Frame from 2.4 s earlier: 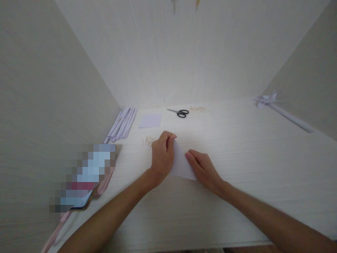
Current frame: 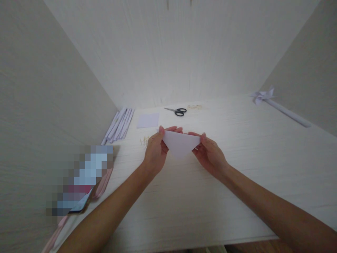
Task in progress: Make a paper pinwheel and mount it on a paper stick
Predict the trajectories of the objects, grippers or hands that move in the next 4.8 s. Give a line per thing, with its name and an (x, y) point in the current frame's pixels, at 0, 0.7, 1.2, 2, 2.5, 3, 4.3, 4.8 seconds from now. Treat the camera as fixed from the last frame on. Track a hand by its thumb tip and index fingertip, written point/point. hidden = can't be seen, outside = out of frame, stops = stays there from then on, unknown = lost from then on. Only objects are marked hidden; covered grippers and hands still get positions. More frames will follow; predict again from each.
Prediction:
pale lavender paper square: (181, 143) (183, 147) (191, 165) (202, 153) (198, 158) (194, 160) (194, 174) (211, 149)
left hand: (162, 125)/(176, 128) (169, 131)/(178, 134) (191, 150)/(188, 160) (191, 150)/(186, 159) (189, 150)/(186, 162) (189, 150)/(189, 159) (192, 154)/(188, 165) (191, 155)/(189, 166)
right hand: (202, 132)/(190, 134) (202, 132)/(195, 138) (195, 140)/(192, 151) (205, 131)/(210, 142) (195, 137)/(202, 147) (191, 142)/(194, 148) (191, 143)/(202, 153) (210, 126)/(217, 137)

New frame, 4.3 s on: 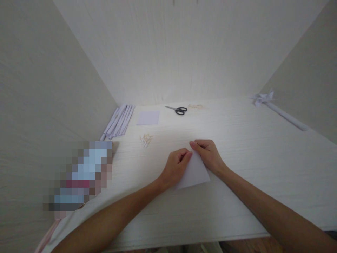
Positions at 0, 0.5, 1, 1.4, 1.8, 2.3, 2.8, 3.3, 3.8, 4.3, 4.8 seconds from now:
pale lavender paper square: (194, 172) (211, 148) (204, 156) (198, 163) (195, 155) (199, 156) (199, 162) (197, 164) (212, 138) (177, 140) (177, 141)
left hand: (192, 152)/(188, 163) (191, 154)/(189, 164) (183, 147)/(181, 158) (193, 151)/(186, 163) (190, 149)/(184, 161) (192, 152)/(184, 164) (193, 154)/(186, 165) (192, 153)/(187, 164) (186, 151)/(187, 161) (173, 137)/(175, 142) (174, 136)/(173, 146)
right hand: (191, 141)/(202, 152) (211, 126)/(217, 136) unknown

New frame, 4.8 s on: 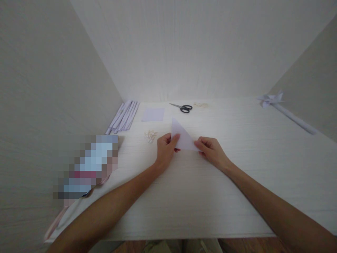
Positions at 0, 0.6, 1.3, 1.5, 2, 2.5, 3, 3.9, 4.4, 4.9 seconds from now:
pale lavender paper square: (182, 138) (175, 134) (187, 140) (187, 141) (183, 149) (185, 142) (187, 139) (185, 137) (186, 144) (185, 145)
left hand: (179, 133)/(178, 143) (173, 131)/(171, 141) (179, 133)/(184, 144) (180, 134)/(184, 141) (184, 141)/(185, 138) (182, 137)/(181, 134) (180, 133)/(184, 135) (178, 131)/(180, 134) (180, 136)/(183, 138) (184, 139)/(184, 143)
right hand: (194, 140)/(201, 150) (196, 139)/(207, 148) (196, 141)/(193, 134) (196, 142)/(191, 136) (183, 167)/(182, 137) (194, 144)/(187, 143) (197, 138)/(194, 144) (204, 135)/(200, 128) (196, 154)/(183, 151) (194, 156)/(184, 153)

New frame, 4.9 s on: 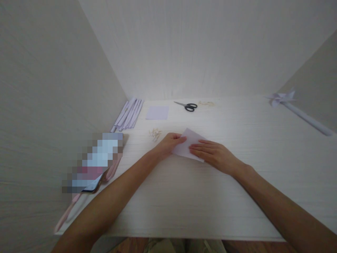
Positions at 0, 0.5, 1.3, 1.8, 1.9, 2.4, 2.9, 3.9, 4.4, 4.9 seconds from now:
pale lavender paper square: (190, 144) (194, 151) (202, 144) (193, 138) (193, 137) (193, 138) (202, 149) (204, 153) (205, 153) (206, 155)
left hand: (189, 138)/(189, 142) (197, 148)/(193, 156) (186, 128)/(199, 143) (195, 136)/(194, 142) (195, 136)/(193, 142) (194, 136)/(191, 143) (202, 147)/(198, 154) (204, 153)/(197, 158) (205, 154)/(198, 159) (206, 155)/(199, 160)
right hand: (200, 155)/(189, 153) (199, 146)/(202, 150) (203, 139)/(205, 136) (197, 142)/(202, 145) (197, 144)/(203, 148) (196, 146)/(203, 150) (205, 136)/(204, 137) (208, 135)/(206, 136) (209, 136)/(208, 137) (212, 134)/(209, 138)

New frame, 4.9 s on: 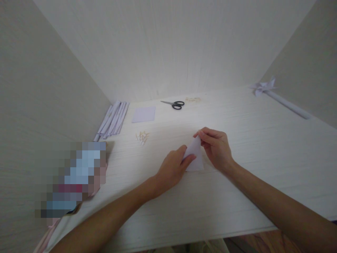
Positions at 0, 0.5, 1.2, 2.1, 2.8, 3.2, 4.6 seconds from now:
pale lavender paper square: (194, 155) (194, 155) (188, 140) (169, 138) (170, 140) (170, 140) (171, 148)
left hand: (195, 154)/(189, 160) (195, 154)/(190, 158) (179, 135)/(176, 138) (166, 119)/(169, 119) (165, 119)/(170, 118) (164, 119)/(170, 119) (169, 122)/(175, 125)
right hand: (198, 132)/(196, 137) (194, 133)/(192, 140) (201, 126)/(203, 135) (186, 149)/(192, 153) (185, 149)/(191, 154) (185, 150)/(192, 154) (184, 153)/(193, 156)

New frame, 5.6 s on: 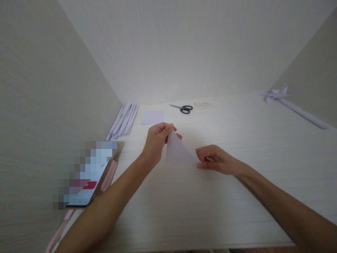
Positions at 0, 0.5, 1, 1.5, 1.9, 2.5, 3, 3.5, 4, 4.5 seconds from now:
pale lavender paper square: (178, 150) (179, 157) (180, 157) (208, 142) (205, 158) (203, 156) (210, 150) (202, 156) (203, 160) (200, 166)
left hand: (175, 123)/(175, 131) (178, 131)/(178, 137) (176, 133)/(177, 137) (188, 140)/(186, 143) (200, 153)/(196, 159) (198, 146)/(191, 155) (188, 141)/(188, 152) (197, 150)/(194, 158) stops
right hand: (197, 167)/(209, 166) (195, 177)/(207, 180) (194, 173)/(207, 177) (220, 127)/(222, 131) (208, 135)/(210, 140) (203, 136)/(210, 146) (211, 131)/(220, 139) (197, 145)/(200, 150) (221, 125)/(223, 130) (201, 139)/(207, 148)

